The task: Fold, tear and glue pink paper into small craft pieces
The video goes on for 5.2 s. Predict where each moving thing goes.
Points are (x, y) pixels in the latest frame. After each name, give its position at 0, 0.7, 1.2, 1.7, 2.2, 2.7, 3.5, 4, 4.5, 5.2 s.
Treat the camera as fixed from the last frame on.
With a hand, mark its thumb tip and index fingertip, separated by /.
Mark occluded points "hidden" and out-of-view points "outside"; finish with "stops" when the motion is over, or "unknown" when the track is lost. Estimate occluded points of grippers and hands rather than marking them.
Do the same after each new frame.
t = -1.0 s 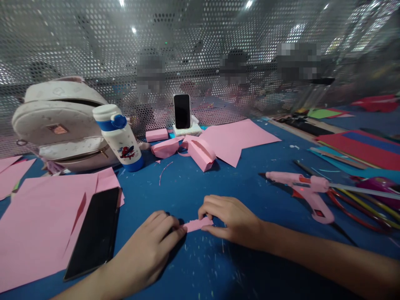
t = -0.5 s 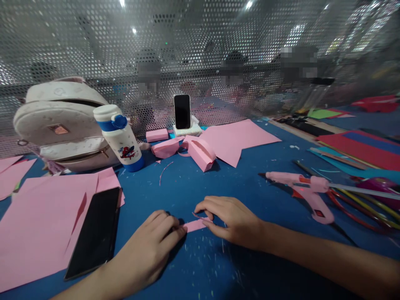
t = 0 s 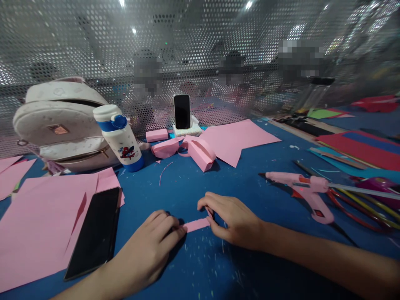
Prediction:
right hand: (212, 216)/(200, 211) (211, 217)/(212, 221) (208, 221)/(207, 221) (202, 227)/(194, 224) (201, 226)/(192, 227) (205, 229)/(197, 228) (208, 217)/(216, 225) (211, 217)/(223, 225) (214, 222)/(228, 227) (195, 218)/(200, 231)

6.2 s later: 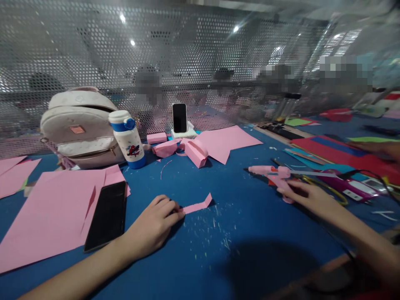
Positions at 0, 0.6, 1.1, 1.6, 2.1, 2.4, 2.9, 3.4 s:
narrow pink paper strip: (196, 208) (190, 209) (187, 211) (187, 211) (187, 211) (187, 211) (185, 211) (189, 210)
pink hot glue gun: (274, 175) (228, 204) (212, 200) (213, 199) (213, 200) (213, 199) (217, 198) (221, 199)
left hand: (175, 216)/(188, 214) (174, 218)/(187, 216) (176, 219)/(186, 216) (176, 218)/(186, 216) (176, 218)/(187, 215) (176, 219)/(186, 216) (173, 212)/(182, 207) (185, 208)/(187, 210)
right hand: (277, 188)/(275, 187) (230, 218)/(227, 213) (214, 208)/(217, 215) (214, 207)/(221, 216) (214, 209)/(219, 217) (215, 207)/(219, 216) (219, 206)/(216, 208) (223, 210)/(224, 213)

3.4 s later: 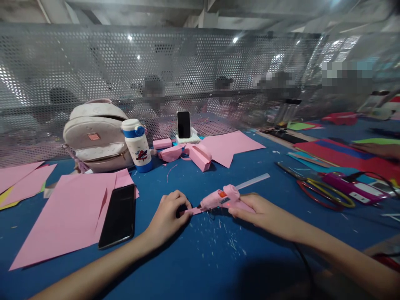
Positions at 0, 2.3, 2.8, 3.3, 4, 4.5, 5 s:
narrow pink paper strip: (195, 212) (202, 203) (198, 202) stops
pink hot glue gun: (225, 199) (276, 179) stops
left hand: (191, 209)/(193, 212) (190, 204)/(190, 212) (190, 200)/(190, 207) (190, 197)/(189, 204) (193, 200)/(192, 208) stops
right hand: (228, 209)/(228, 213) (282, 211)/(275, 205) (207, 204)/(206, 204) (206, 197)/(208, 200) (207, 200)/(209, 202) (206, 199)/(209, 201) (205, 205)/(207, 201)

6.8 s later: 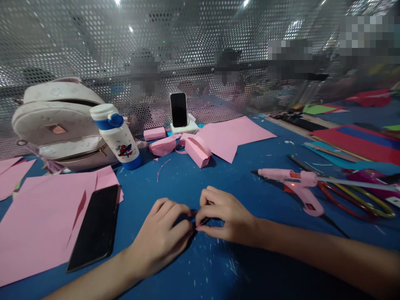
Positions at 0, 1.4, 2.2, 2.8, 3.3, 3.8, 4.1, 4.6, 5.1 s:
narrow pink paper strip: (196, 221) (196, 220) (200, 225) (200, 224) (201, 225) (200, 224) (200, 223) (202, 214) (194, 217)
left hand: (190, 225)/(192, 228) (188, 223)/(189, 225) (183, 235)/(200, 227) (177, 236)/(198, 227) (177, 234)/(199, 227) (178, 234)/(199, 226) (177, 232)/(199, 226) (187, 228)/(198, 218) (188, 222)/(190, 218)
right hand: (197, 224)/(198, 224) (203, 208)/(205, 211) (205, 207)/(203, 212) (205, 209)/(203, 214) (205, 210)/(203, 214) (205, 209)/(204, 214) (205, 210)/(204, 214) (202, 221)/(198, 212) (199, 220)/(200, 216)

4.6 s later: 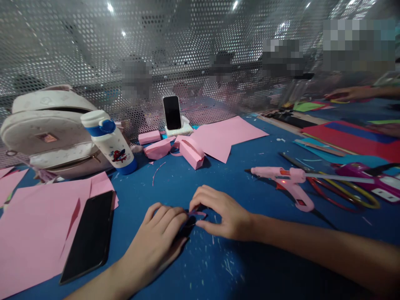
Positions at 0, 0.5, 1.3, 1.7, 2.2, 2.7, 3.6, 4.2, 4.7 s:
narrow pink paper strip: (196, 215) (189, 219) (187, 222) (186, 222) (190, 224) stops
left hand: (182, 230)/(192, 219) (182, 224)/(185, 220) (183, 218)/(184, 224) (180, 218)/(183, 223) (189, 224)/(187, 229) (189, 223)/(186, 229) (188, 223)/(187, 229) (184, 220)/(182, 228) (185, 221)/(183, 230)
right hand: (196, 222)/(192, 214) (194, 222)/(195, 217) (190, 220)/(195, 223) (193, 220)/(197, 223) (192, 223)/(195, 225) stops

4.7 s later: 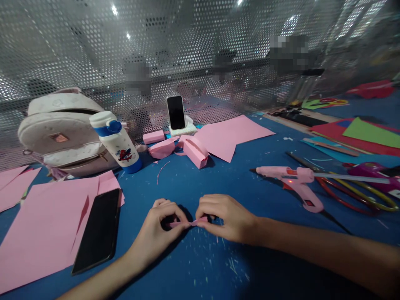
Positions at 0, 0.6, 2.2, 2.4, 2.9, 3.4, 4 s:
left hand: (189, 220)/(187, 228) (194, 227)/(190, 219) unknown

